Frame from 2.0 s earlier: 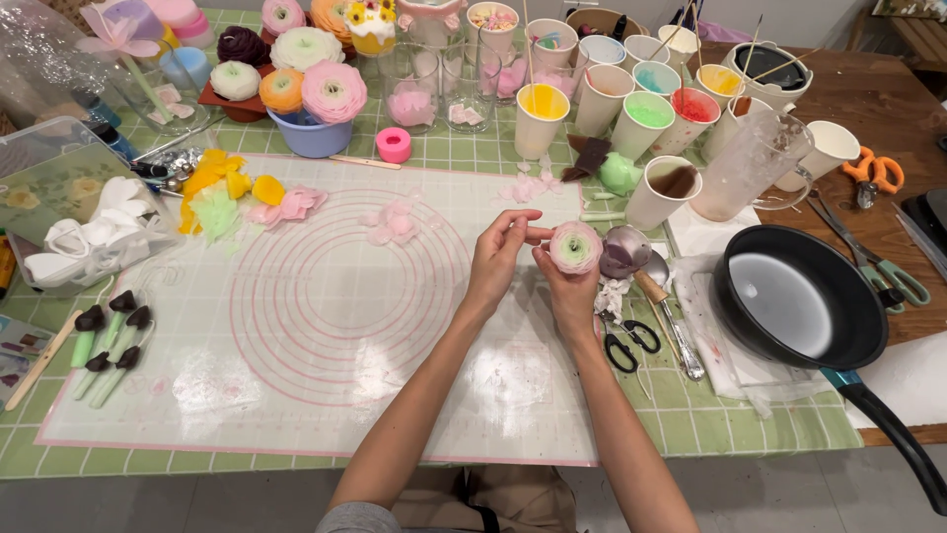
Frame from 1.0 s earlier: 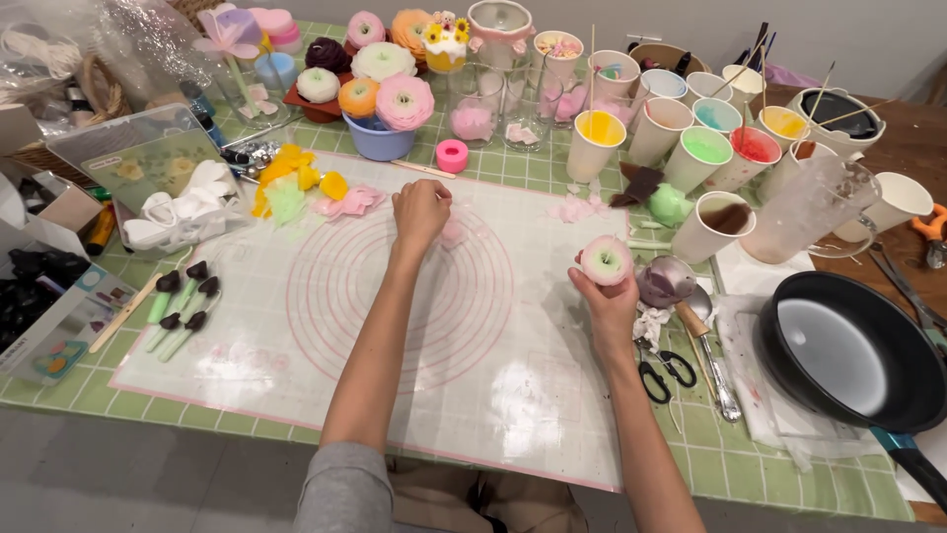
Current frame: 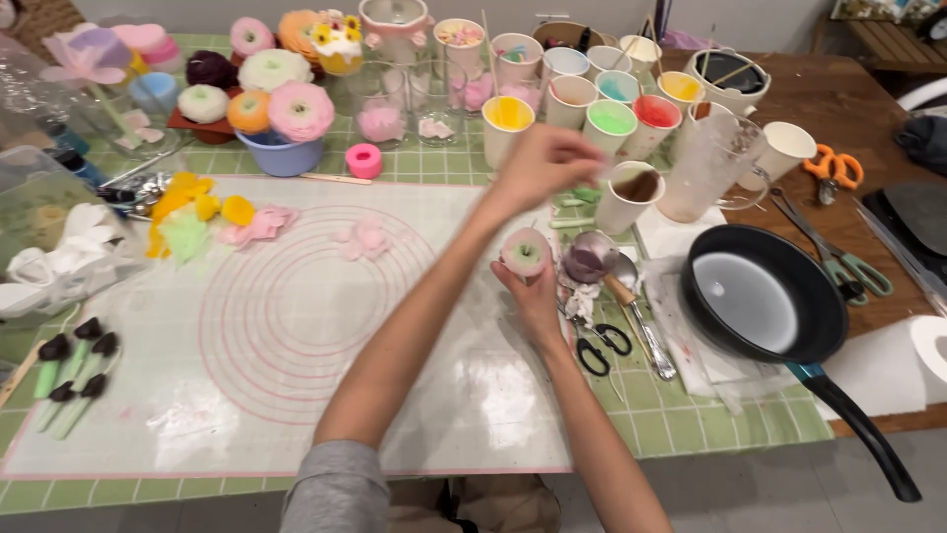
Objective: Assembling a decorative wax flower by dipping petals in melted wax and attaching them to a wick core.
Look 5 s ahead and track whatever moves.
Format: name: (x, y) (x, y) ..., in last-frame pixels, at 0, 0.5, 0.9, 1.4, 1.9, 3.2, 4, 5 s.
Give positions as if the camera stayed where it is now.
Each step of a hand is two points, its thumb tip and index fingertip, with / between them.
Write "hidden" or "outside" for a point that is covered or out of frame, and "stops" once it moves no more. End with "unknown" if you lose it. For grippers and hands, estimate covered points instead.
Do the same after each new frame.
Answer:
pale pink wax petal: (604, 172) (658, 207) (699, 234) (748, 267) (517, 187) (510, 236) hidden hidden
left hand: (595, 166)/(602, 159) (721, 276)/(732, 277) (719, 285)/(729, 287) (739, 262)/(738, 257) (511, 183)/(506, 179) (509, 230)/(508, 226) (489, 224)/(502, 215) (481, 223)/(500, 225)

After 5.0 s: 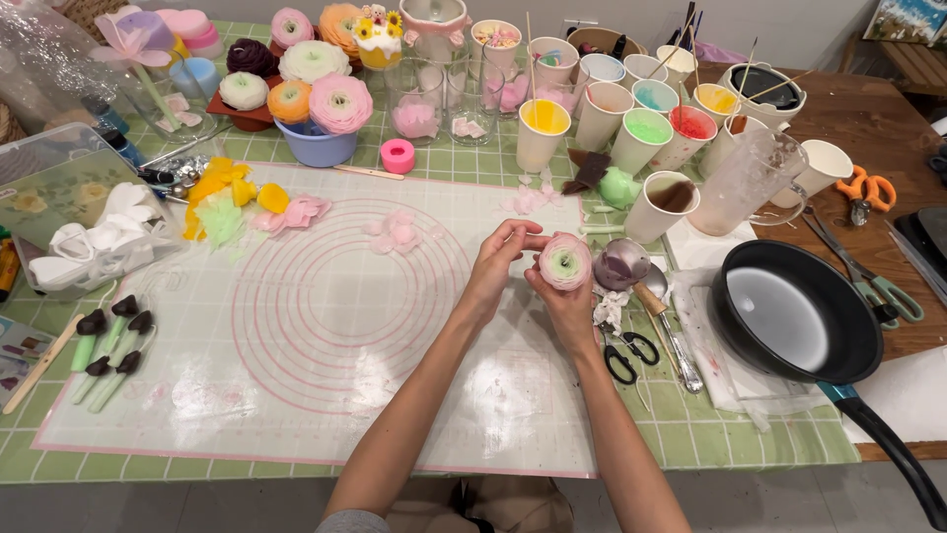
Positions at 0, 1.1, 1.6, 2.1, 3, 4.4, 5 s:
pink and green wax flower: (564, 262) (561, 248) (552, 250) (552, 250) (561, 249) (560, 252) (551, 245)
pale pink wax petal: hidden hidden hidden (445, 203) (513, 220) (519, 219) (772, 215)
left hand: (522, 228)/(539, 231) (425, 234)/(440, 220) (428, 221)/(435, 213) (448, 201)/(447, 194) (506, 214)/(506, 212) (512, 218)/(511, 215) (759, 209)/(755, 203)

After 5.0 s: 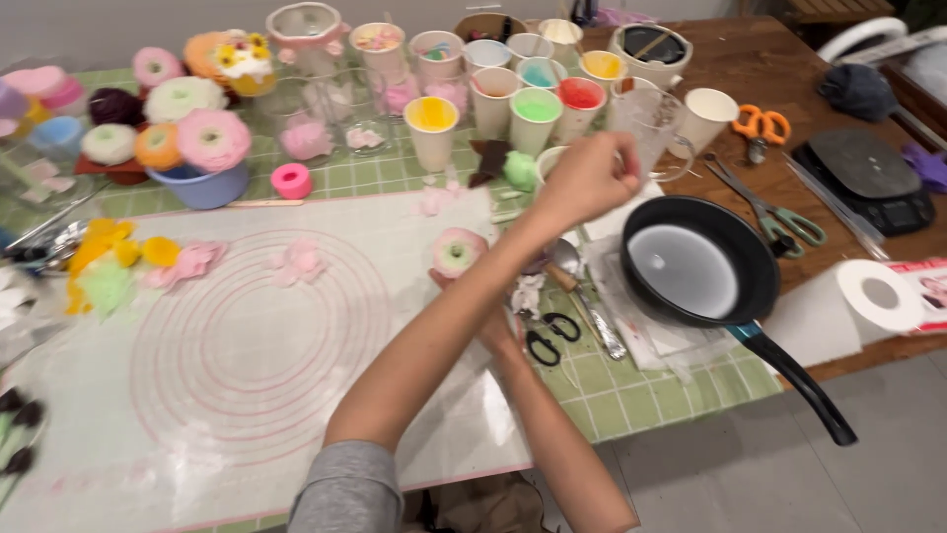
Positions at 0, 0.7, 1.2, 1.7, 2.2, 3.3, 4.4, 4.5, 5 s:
pink and green wax flower: (457, 252) (457, 250) (462, 252) (472, 260) (472, 267) stops
pale pink wax petal: (647, 184) (674, 242) (689, 274) (490, 163) (450, 249) (453, 256) hidden hidden hidden
left hand: (633, 180)/(630, 176) (671, 265)/(675, 259) (684, 262)/(686, 259) (479, 156)/(475, 151) (441, 242)/(441, 241) (447, 244)/(454, 252) stops
right hand: (432, 279)/(467, 239) (435, 272)/(453, 236) (438, 272)/(457, 236) (442, 280)/(467, 230) (440, 289)/(462, 233) (441, 286)/(447, 258) (439, 287)/(466, 235) stops

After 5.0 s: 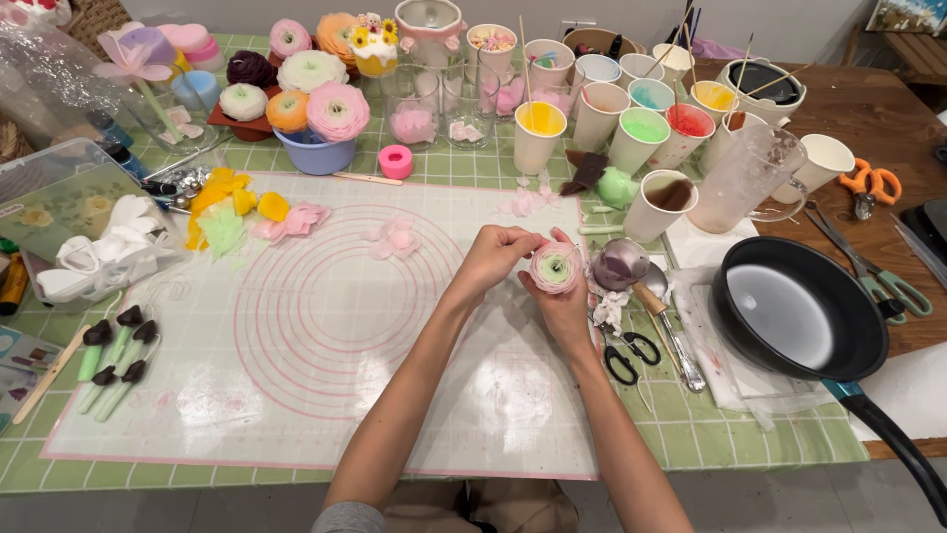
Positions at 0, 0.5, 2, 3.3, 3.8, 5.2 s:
left hand: (536, 240)/(546, 247) (536, 234)/(548, 249) (526, 235)/(547, 251) (523, 242)/(550, 250) (527, 243)/(541, 229) (405, 205)/(402, 201)
right hand: (521, 277)/(553, 230) (518, 276)/(551, 229) (524, 274)/(568, 227) (534, 267)/(568, 243) (536, 266)/(574, 242) (520, 276)/(550, 239)

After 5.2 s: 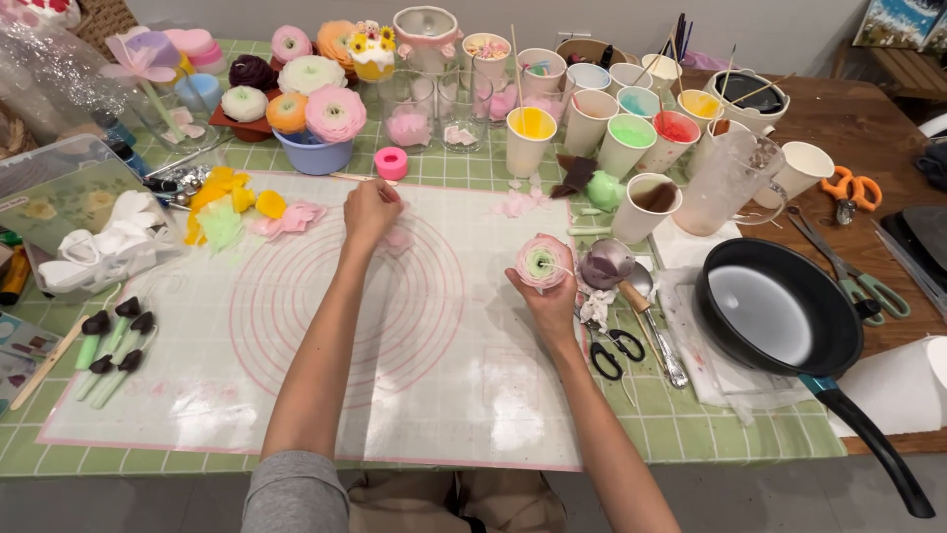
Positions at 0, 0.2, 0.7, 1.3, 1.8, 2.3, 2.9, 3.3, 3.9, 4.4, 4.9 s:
pale pink wax petal: (402, 207) (406, 203) (416, 191) (759, 250) (757, 289) (755, 322) (555, 214) (549, 241) (546, 243) (544, 243) hidden
left hand: (399, 208)/(395, 204) (391, 198)/(392, 194) (405, 193)/(411, 187) (758, 241)/(766, 235) (761, 303)/(767, 309) (758, 302)/(763, 301) (553, 204)/(553, 196) (541, 231)/(544, 226) (540, 238)/(543, 233) (538, 239)/(540, 234) (520, 222)/(530, 220)
right hand: (507, 276)/(536, 240) (514, 272)/(535, 245) (519, 269)/(527, 257) (502, 278)/(513, 263) (521, 264)/(543, 238) (522, 264)/(548, 233) (515, 275)/(551, 230) (513, 276)/(536, 243) (513, 275)/(531, 251) (512, 277)/(530, 252) (514, 273)/(542, 243)

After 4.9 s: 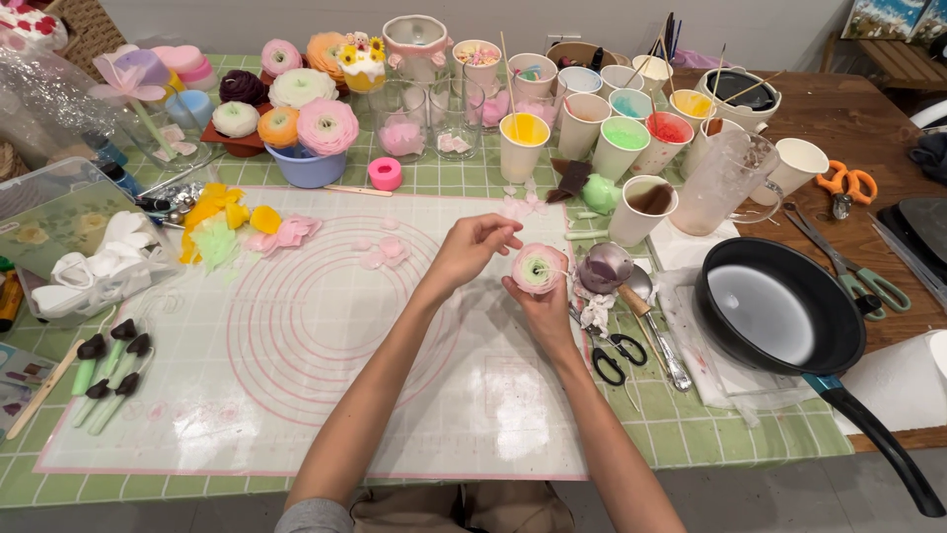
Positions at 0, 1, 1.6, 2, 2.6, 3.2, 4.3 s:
left hand: (510, 230)/(520, 227) (508, 253)/(522, 253) (504, 253)/(519, 255) (499, 255)/(516, 258) (499, 252)/(520, 255) (489, 244)/(510, 244) (364, 242)/(355, 244)
right hand: (505, 282)/(533, 250) (500, 293)/(510, 268) (497, 294)/(507, 271) (504, 284)/(527, 253) (503, 280)/(526, 248) (495, 289)/(515, 260) (491, 290)/(498, 279)

